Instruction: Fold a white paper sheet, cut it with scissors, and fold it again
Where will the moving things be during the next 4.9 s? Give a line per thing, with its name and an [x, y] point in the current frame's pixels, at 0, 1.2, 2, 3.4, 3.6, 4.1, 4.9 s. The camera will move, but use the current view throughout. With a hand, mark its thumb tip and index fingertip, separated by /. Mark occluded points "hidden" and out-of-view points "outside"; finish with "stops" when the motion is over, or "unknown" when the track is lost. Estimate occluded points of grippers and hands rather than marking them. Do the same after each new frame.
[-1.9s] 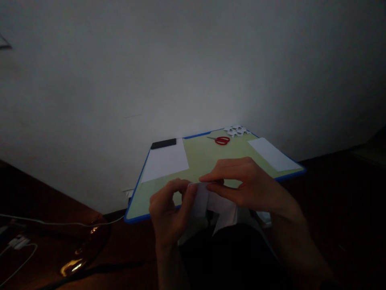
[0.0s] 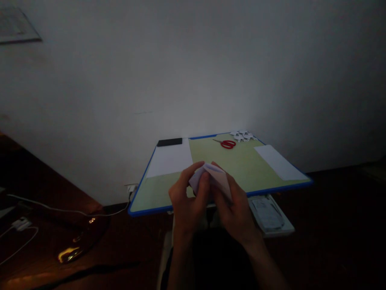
small creased white paper: [211, 177] [204, 175] [202, 178] [217, 187] [217, 191] [224, 172] [218, 183]
left hand: [205, 175]/[202, 166] [217, 177]/[201, 154] [194, 181]/[193, 175] [208, 185]/[210, 185] [207, 183]/[210, 184] [219, 189]/[210, 170] [220, 190]/[207, 165]
right hand: [212, 189]/[210, 166] [200, 193]/[213, 161] [206, 178]/[210, 174] [225, 181]/[228, 181] [224, 186]/[227, 185] [243, 163]/[244, 166] [232, 184]/[228, 182]

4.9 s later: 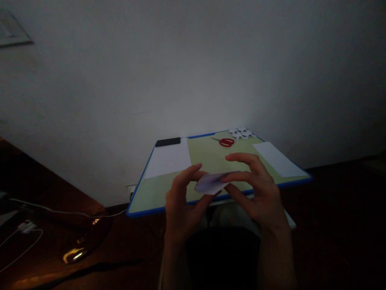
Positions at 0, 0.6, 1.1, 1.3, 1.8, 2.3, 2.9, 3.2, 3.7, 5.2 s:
small creased white paper: [212, 183] [218, 180] [220, 178] [221, 178] [221, 181] [222, 187] [218, 189] [218, 192] [220, 189] [207, 186]
left hand: [215, 190]/[200, 165] [221, 188]/[223, 176] [218, 184]/[227, 175] [221, 186]/[227, 173] [217, 186]/[224, 178] [215, 191]/[222, 186] [211, 190]/[217, 187] [216, 189]/[218, 188] [211, 180]/[212, 182] [191, 171]/[192, 177]
right hand: [227, 184]/[223, 182] [220, 199]/[215, 189] [219, 185]/[219, 185] [220, 182]/[221, 184] [224, 186]/[227, 173] [224, 192]/[227, 186] [221, 188]/[217, 184] [219, 186]/[217, 181] [217, 178]/[217, 182] [218, 179]/[221, 187]

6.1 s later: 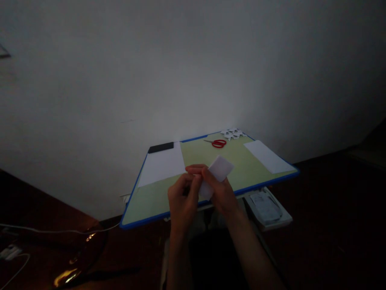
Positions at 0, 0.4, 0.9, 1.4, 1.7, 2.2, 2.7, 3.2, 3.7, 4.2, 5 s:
small creased white paper: [216, 173] [209, 173] [206, 184] [197, 183] [201, 185] [205, 186] [206, 192] [210, 188] [224, 176] [210, 185] [201, 197]
left hand: [201, 176]/[201, 185] [197, 177]/[201, 193] [199, 182]/[195, 207] [182, 188]/[180, 210] [194, 185]/[196, 194] [203, 188]/[206, 185] [205, 188]/[208, 192] [198, 189]/[201, 192] [177, 187]/[175, 181] [200, 188]/[203, 187] [188, 186]/[188, 190]
right hand: [203, 169]/[191, 172] [198, 171]/[181, 174] [218, 158]/[205, 160] [246, 156]/[222, 152] [209, 177]/[209, 175] [209, 185]/[206, 186] [211, 185]/[208, 190] [221, 181]/[223, 185] [241, 169]/[243, 173] [218, 182]/[215, 177] [215, 191]/[216, 196]

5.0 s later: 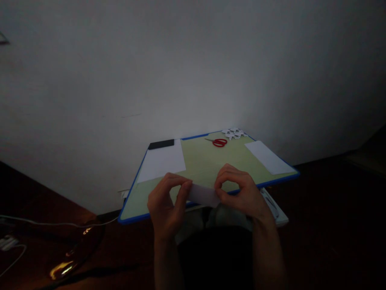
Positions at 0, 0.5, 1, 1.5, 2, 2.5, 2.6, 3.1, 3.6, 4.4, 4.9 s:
small creased white paper: [203, 195] [187, 185] [209, 186] [211, 181] [209, 189] [200, 195] [200, 194] [208, 196] [220, 189] [208, 184] [205, 183]
left hand: [189, 183]/[190, 187] [175, 182]/[174, 185] [199, 190]/[197, 187] [200, 188]/[203, 185] [211, 190]/[211, 189] [207, 188]/[209, 190] [207, 189]/[210, 193] [197, 192]/[200, 196] [175, 189]/[177, 190] [197, 185]/[201, 184] [197, 186]/[200, 185]
right hand: [217, 189]/[218, 194] [219, 180]/[217, 172] [220, 181]/[218, 181] [220, 182]/[221, 179] [216, 189]/[214, 187] [214, 190]/[211, 191] [215, 192]/[212, 192] [215, 193]/[215, 195] [234, 180]/[234, 184] [213, 182]/[212, 164] [215, 183]/[216, 170]

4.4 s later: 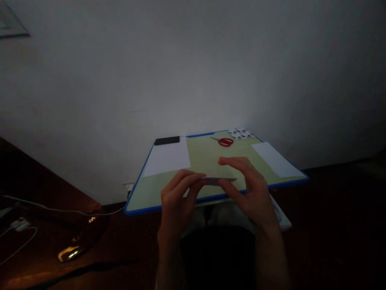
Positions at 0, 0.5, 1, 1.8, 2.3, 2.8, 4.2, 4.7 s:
small creased white paper: [215, 181] [213, 180] [218, 188] [191, 170] [197, 168] [198, 167] [206, 165] [209, 169]
left hand: [203, 181]/[208, 180] [204, 183]/[208, 181] [212, 185]/[216, 190] [185, 169]/[172, 162] [188, 165]/[186, 161] [189, 165]/[181, 156] [186, 176]/[198, 170] [194, 173]/[187, 160]
right hand: [220, 179]/[220, 161] [222, 180]/[224, 167] [220, 186]/[219, 190] [188, 184]/[188, 153] [209, 163]/[203, 162] [196, 173]/[203, 156] [217, 169]/[221, 154] [219, 174]/[228, 149]

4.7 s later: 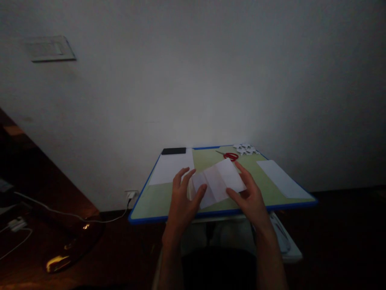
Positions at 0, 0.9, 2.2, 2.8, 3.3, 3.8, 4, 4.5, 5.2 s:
small creased white paper: [216, 182] [216, 190] [225, 190] [227, 203] [212, 191] [216, 187] [215, 186] [211, 184] [209, 182]
left hand: [202, 185]/[196, 171] [214, 194]/[214, 189] [215, 193]/[215, 186] [222, 202]/[222, 188] [207, 184]/[207, 174] [195, 185]/[212, 170] [212, 186]/[209, 169] [218, 188]/[208, 170] [204, 178]/[199, 165]
right hand: [226, 188]/[235, 163] [225, 190]/[232, 165] [231, 184]/[235, 181] [237, 178]/[236, 177] [223, 185]/[224, 174] [222, 183]/[217, 189] [221, 184]/[214, 189] [224, 183]/[220, 170] [220, 186]/[214, 174]

